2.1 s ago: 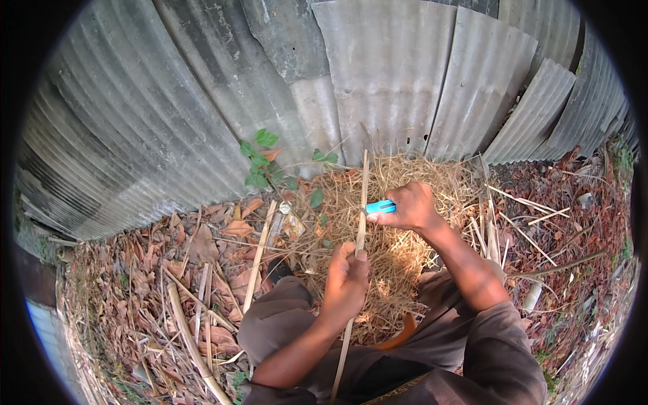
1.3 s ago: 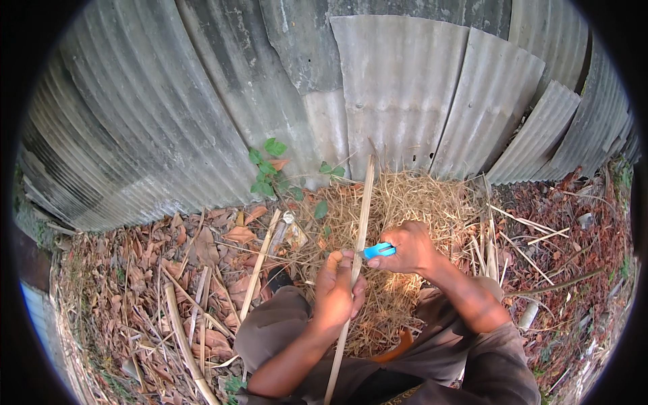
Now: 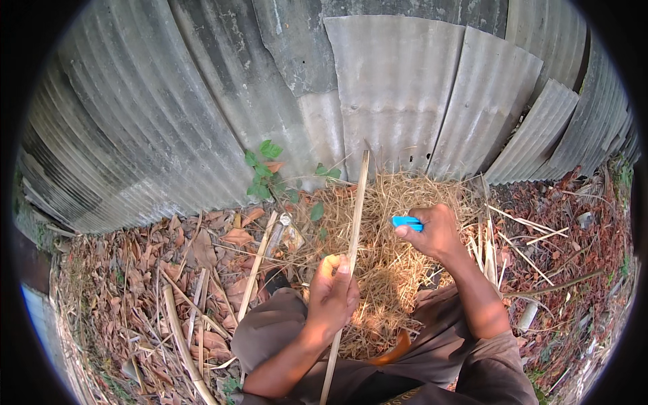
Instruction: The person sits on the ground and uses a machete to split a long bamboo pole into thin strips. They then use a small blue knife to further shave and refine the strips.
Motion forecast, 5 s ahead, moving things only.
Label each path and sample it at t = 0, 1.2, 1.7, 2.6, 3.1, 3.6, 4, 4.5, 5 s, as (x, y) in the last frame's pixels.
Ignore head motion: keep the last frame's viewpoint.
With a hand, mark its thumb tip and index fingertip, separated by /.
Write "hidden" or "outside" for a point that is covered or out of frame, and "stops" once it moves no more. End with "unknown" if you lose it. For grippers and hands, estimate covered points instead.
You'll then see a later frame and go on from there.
small blue knife: (407, 222) (397, 222) (374, 238) (379, 244) (383, 206) (395, 235) (365, 243) (403, 199) (376, 242)
left hand: (346, 262)/(352, 268) (340, 259)/(342, 260) (350, 262)/(351, 264) (349, 261)/(350, 266) (357, 266)/(359, 273) (340, 265)/(342, 262) (345, 265)/(347, 264) (360, 267)/(359, 263) (358, 266)/(356, 263)
right hand: (394, 230)/(421, 232) (383, 229)/(408, 230) (362, 255)/(389, 238) (366, 259)/(392, 248) (373, 214)/(399, 209) (381, 242)/(406, 237) (356, 250)/(385, 236) (387, 208)/(412, 213) (365, 262)/(396, 237)

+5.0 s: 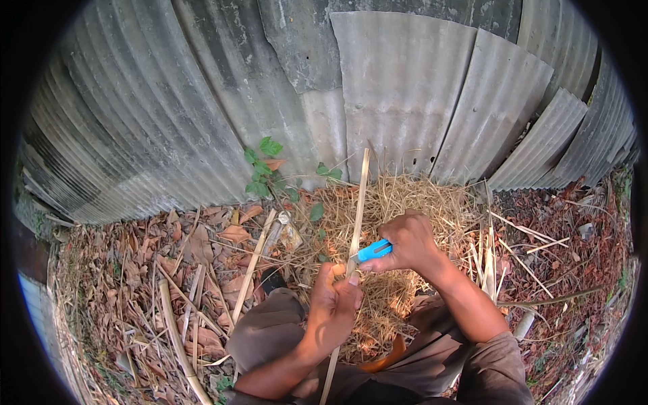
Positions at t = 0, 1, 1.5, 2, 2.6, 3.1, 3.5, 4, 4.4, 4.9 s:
thin bamboo strip: (351, 266) (347, 260) (359, 272) (351, 276) (405, 305) (356, 264) (383, 288) (348, 268) (390, 307) (347, 271)
small blue knife: (375, 250) (369, 251) (392, 201) (390, 252) (443, 158) (381, 245) (421, 163) (394, 239) (448, 158) (373, 259)
left hand: (355, 276)/(353, 272) (351, 272)/(346, 263) (364, 284)/(361, 279) (355, 289)/(352, 283) (395, 324)/(393, 317) (361, 278)/(358, 267) (383, 311)/(378, 296) (351, 285)/(350, 275) (380, 322)/(375, 308) (349, 282)/(347, 268)
right hand: (363, 270)/(395, 245) (357, 270)/(390, 250) (382, 214)/(410, 212) (375, 265)/(405, 248) (437, 159)/(449, 190) (366, 265)/(399, 246) (414, 169)/(433, 193) (381, 249)/(408, 239) (434, 163)/(450, 191) (360, 272)/(391, 256)

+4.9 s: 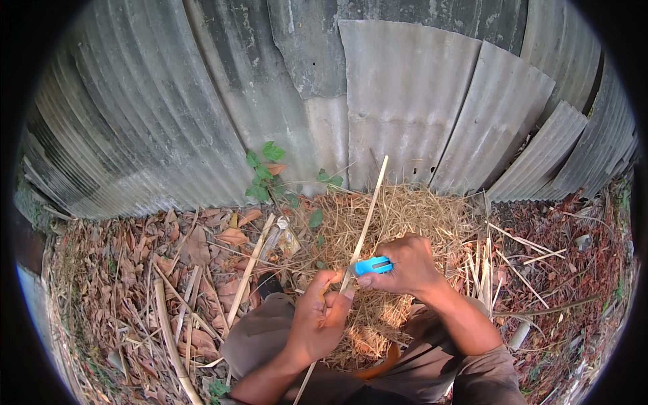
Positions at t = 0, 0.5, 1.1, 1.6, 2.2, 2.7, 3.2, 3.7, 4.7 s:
thin bamboo strip: (347, 277) (363, 290) (351, 285) (354, 278) (357, 274) (361, 270) (368, 278) (351, 280) (343, 273)
small blue knife: (373, 266) (416, 189) (384, 224) (387, 252) (370, 275) (391, 234) (405, 211) (374, 256) (370, 243)
left hand: (349, 288)/(347, 274) (364, 302)/(360, 288) (357, 299)/(354, 289) (355, 288)/(348, 270) (361, 293)/(355, 279) (366, 287)/(362, 272) (370, 292)/(365, 282) (356, 297)/(353, 289) (350, 286)/(344, 274)
right hand: (359, 279)/(390, 263) (398, 194)/(419, 210) (372, 227)/(400, 232) (371, 261)/(398, 254) (358, 269)/(392, 260) (375, 239)/(405, 239) (382, 230)/(412, 231) (368, 249)/(397, 251) (356, 258)/(384, 251)

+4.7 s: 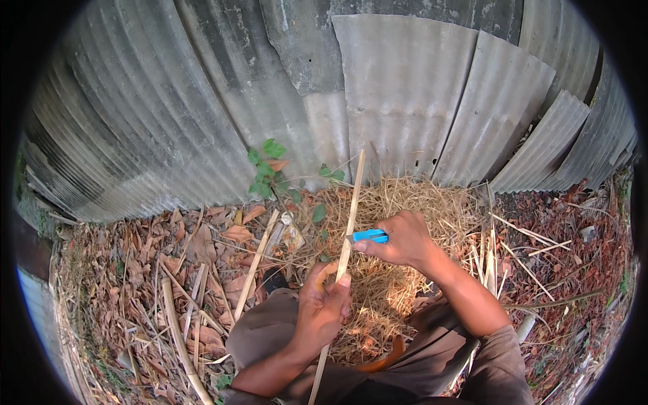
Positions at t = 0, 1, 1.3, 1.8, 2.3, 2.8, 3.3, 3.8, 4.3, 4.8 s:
thin bamboo strip: (342, 267) (356, 274) (351, 273) (349, 275) (368, 285) (359, 278) (363, 282) (350, 274) (359, 273) (366, 281)
small blue knife: (370, 237) (387, 246) (378, 250) (373, 248) (406, 204) (390, 245) (403, 210) (430, 187) (386, 245) (411, 192)
left hand: (349, 280)/(343, 269) (351, 284)/(361, 272) (343, 286)/(358, 272) (340, 291)/(360, 271) (355, 307)/(375, 291) (352, 291)/(368, 275) (356, 299)/(367, 282) (347, 292)/(354, 271) (354, 285)/(362, 269) (363, 291)/(370, 278)
right hand: (355, 252)/(384, 245) (373, 252)/(399, 248) (363, 258)/(393, 251) (357, 258)/(388, 252) (390, 209)/(418, 220) (372, 256)/(400, 251) (386, 216)/(411, 223) (417, 186)/(435, 208) (372, 260)/(399, 248) (396, 197)/(422, 202)

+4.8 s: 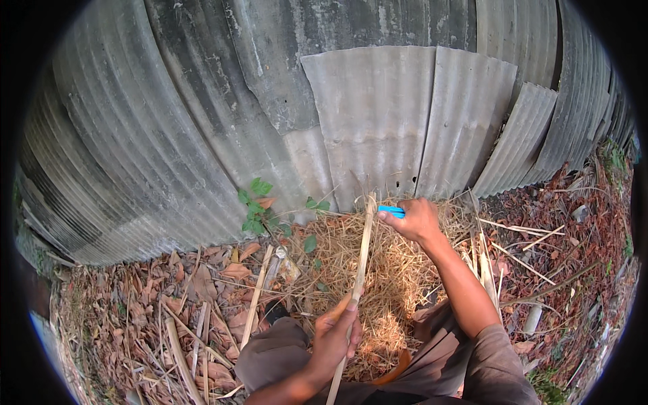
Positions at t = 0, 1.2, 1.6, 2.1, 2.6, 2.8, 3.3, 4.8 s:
thin bamboo strip: (356, 295) (362, 296) (393, 317) (348, 291) (364, 298) (375, 304) (350, 291) (392, 310)
small blue knife: (391, 211) (393, 229) (443, 180) (371, 264) (397, 202) (430, 184) (375, 261) (423, 175)
left hand: (354, 304)/(361, 292) (356, 314)/(362, 301) (375, 342)/(385, 327) (348, 305)/(350, 289) (361, 311)/(371, 299) (367, 320)/(380, 307) (342, 302)/(358, 289) (381, 337)/(388, 317)
right hand: (376, 217)/(403, 218) (380, 236)/(402, 235) (428, 170)/(439, 201) (358, 279)/(386, 265) (383, 208)/(406, 210) (418, 178)/(436, 198) (362, 280)/(386, 266) (418, 173)/(432, 202)

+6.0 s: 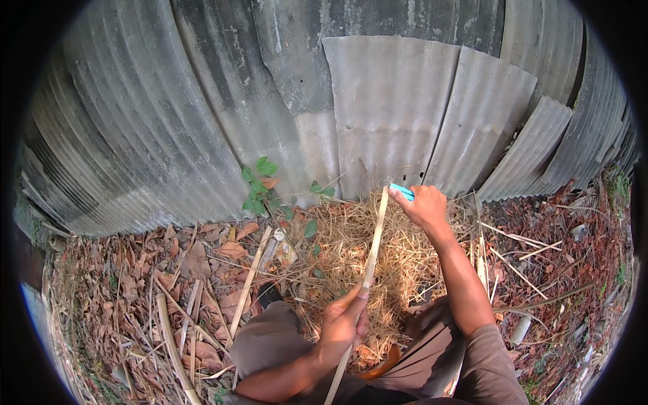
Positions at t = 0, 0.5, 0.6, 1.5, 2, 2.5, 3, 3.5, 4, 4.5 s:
thin bamboo strip: (367, 281) (345, 276) (348, 277) (356, 291) (348, 283) (346, 283) (378, 301) (349, 276) (366, 284) (353, 276)
small blue knife: (402, 190) (398, 233) (378, 250) (417, 187) (376, 254) (375, 239) (378, 244) (381, 249) (400, 208) (389, 250)
left hand: (365, 295)/(372, 283) (345, 282)/(352, 281) (347, 283)/(356, 285) (359, 315)/(357, 292) (352, 305)/(345, 278) (349, 307)/(346, 284) (368, 326)/(371, 301) (354, 297)/(352, 275) (365, 312)/(361, 289) (353, 294)/(352, 275)
right hand: (395, 188)/(416, 203) (384, 244)/(406, 243) (366, 263)/(392, 251) (414, 190)/(432, 214) (361, 272)/(389, 255) (363, 253)/(393, 240) (436, 173)/(448, 202) (366, 264)/(393, 255) (386, 213)/(412, 221) (374, 259)/(400, 255)

